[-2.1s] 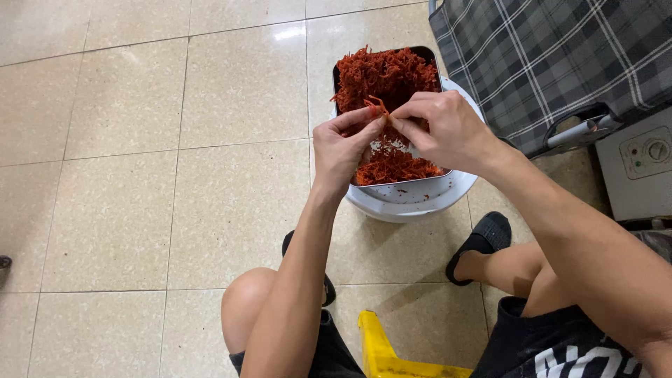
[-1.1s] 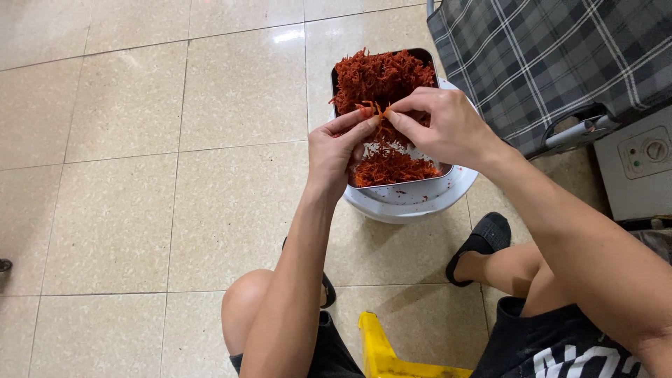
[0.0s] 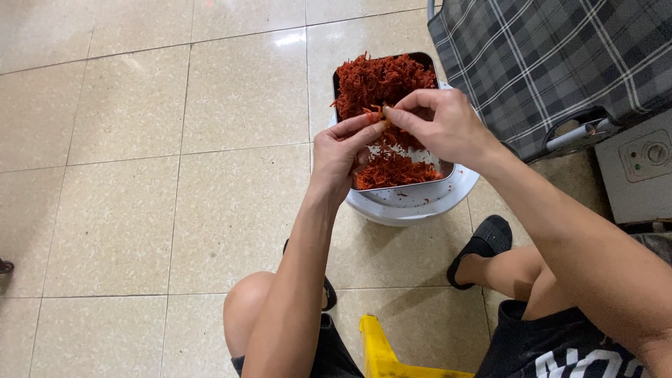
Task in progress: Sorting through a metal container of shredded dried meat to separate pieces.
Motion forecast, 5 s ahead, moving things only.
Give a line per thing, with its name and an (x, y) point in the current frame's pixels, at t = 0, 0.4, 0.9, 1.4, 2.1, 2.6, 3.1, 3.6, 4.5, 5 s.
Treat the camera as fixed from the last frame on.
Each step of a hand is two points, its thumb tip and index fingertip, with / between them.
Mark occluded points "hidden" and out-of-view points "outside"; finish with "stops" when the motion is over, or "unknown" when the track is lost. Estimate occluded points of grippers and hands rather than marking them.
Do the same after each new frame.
clump of red shredded dried meat: (376, 117) (380, 119) (374, 123) (381, 123) (379, 121) (377, 126) (379, 126) (374, 136) (362, 155) (371, 144)
left hand: (378, 127)/(377, 118) (382, 128)/(381, 117) (371, 122)/(377, 115) (374, 124)/(380, 123) (370, 123)/(373, 124) (369, 121)/(382, 125) (375, 129)/(385, 129) (367, 127)/(376, 133) (348, 118)/(370, 124) (367, 124)/(375, 126)
right hand: (392, 115)/(394, 116) (393, 115)/(397, 128) (403, 106)/(398, 112) (392, 121)/(391, 117) (404, 113)/(397, 109) (391, 129)/(393, 121) (390, 128)/(392, 120) (408, 101)/(405, 96) (390, 149)/(388, 141) (374, 142)/(366, 123)

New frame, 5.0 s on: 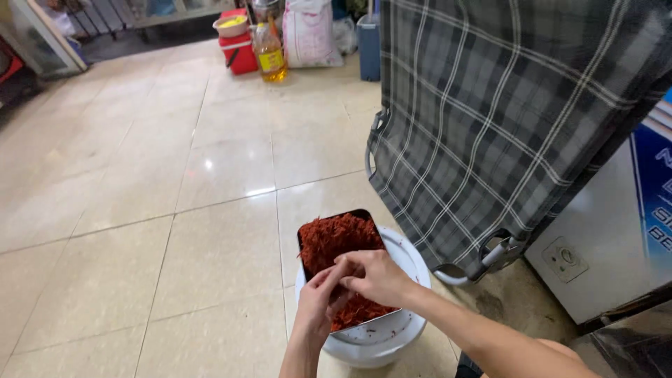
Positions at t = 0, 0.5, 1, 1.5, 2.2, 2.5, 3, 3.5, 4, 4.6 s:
clump of red shredded dried meat: (342, 281) (344, 275) (341, 271) (345, 259) (345, 269) (344, 272) (345, 276) (351, 269) (348, 269) (343, 273)
left hand: (337, 265)/(345, 265) (338, 266)/(342, 263) (335, 268)/(339, 260) (333, 260)/(337, 252) (343, 261)/(349, 258) (341, 260)/(348, 255) (344, 264)/(354, 261) (348, 261)/(356, 258) (344, 258)/(352, 255) (339, 262)/(347, 261)
right hand: (343, 280)/(335, 265) (351, 267)/(343, 248) (355, 262)/(347, 249) (365, 252)/(356, 238) (371, 240)/(360, 229) (369, 235)/(357, 232) (364, 242)/(366, 245) (361, 248)/(359, 250) (361, 255)/(360, 251) (355, 262)/(355, 260)

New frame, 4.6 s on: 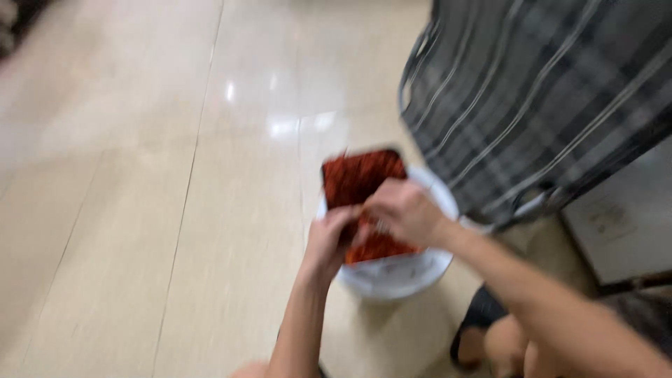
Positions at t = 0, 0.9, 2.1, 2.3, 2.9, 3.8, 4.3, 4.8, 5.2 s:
clump of red shredded dried meat: (357, 223) (357, 223) (364, 206) (367, 207) (368, 215) (355, 233) (363, 229) (356, 242) (349, 237)
left hand: (353, 210)/(362, 210) (355, 211)/(364, 213) (365, 192)/(374, 186) (363, 196)/(371, 188) (357, 209)/(362, 199) (352, 218)/(361, 212) (359, 223)/(365, 215) (355, 225)/(372, 226) (340, 219)/(363, 215)
right hand: (371, 212)/(372, 210) (367, 208)/(363, 201) (381, 198)/(379, 194) (382, 197)/(381, 194) (391, 208)/(386, 203) (393, 212)/(391, 206) (384, 217)/(383, 212) (371, 228)/(368, 219) (378, 229)/(377, 213)

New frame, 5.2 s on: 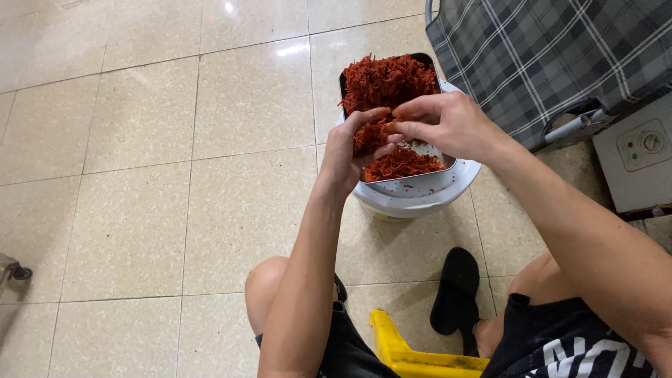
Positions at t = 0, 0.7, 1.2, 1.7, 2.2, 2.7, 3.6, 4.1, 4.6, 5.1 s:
clump of red shredded dried meat: (372, 135) (372, 138) (375, 140) (376, 139) (371, 135) (379, 129) stops
left hand: (365, 113)/(388, 113) (367, 126)/(391, 114) (365, 120)/(390, 108) (362, 120)/(397, 120) (370, 119)/(378, 118) (382, 121)/(387, 117) (378, 119)/(382, 116) stops
right hand: (403, 126)/(402, 112) (404, 114)/(405, 113) (398, 115)/(401, 114) (396, 119)/(400, 119) (405, 103)/(406, 109) (397, 114)/(401, 118) (394, 115)/(394, 119) (393, 114)/(390, 121) (394, 119)/(391, 110) (398, 115)/(399, 109)

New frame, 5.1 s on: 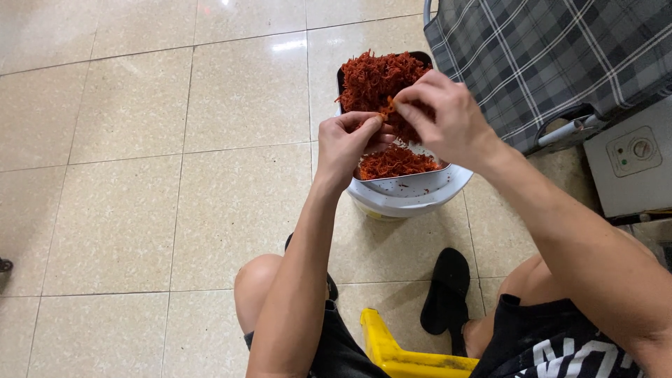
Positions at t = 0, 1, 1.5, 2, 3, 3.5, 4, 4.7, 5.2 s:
clump of red shredded dried meat: (383, 122) (374, 134) (378, 127) (382, 122) (375, 122) (377, 117) (372, 116) (377, 120) (378, 120)
left hand: (378, 117)/(383, 116) (367, 116)/(386, 118) (371, 120)/(385, 110) (387, 121)/(388, 110) (382, 119)/(380, 104) (373, 117)/(373, 104) (371, 117)/(368, 102) (385, 125)/(380, 106) (379, 118)/(376, 104)
right hand: (401, 110)/(402, 104) (398, 122)/(394, 112) (400, 117)/(399, 114) (403, 112)/(401, 108) (397, 123)/(395, 114) (409, 111)/(400, 101) (412, 106)/(411, 102) (401, 117)/(401, 114) (398, 120)/(398, 116)

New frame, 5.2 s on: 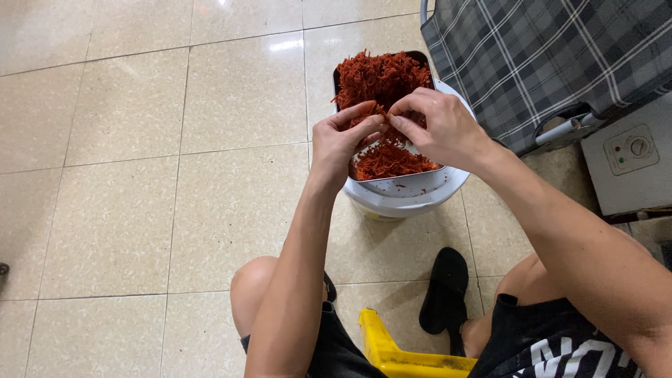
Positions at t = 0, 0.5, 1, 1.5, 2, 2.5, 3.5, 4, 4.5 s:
left hand: (376, 117)/(372, 104) (380, 124)/(378, 108) (378, 126)/(377, 109) (377, 127)/(377, 111) (381, 128)/(379, 111) (376, 126)/(373, 110) (378, 128)/(376, 110) (380, 131)/(376, 109) (370, 129)/(370, 114)
right hand: (395, 120)/(395, 116) (394, 122)/(393, 117) (393, 122)/(391, 115) (410, 93)/(411, 92) (394, 129)/(396, 125) (413, 103)/(414, 98) (399, 120)/(399, 114) (394, 128)/(395, 125) (408, 105)/(406, 104)

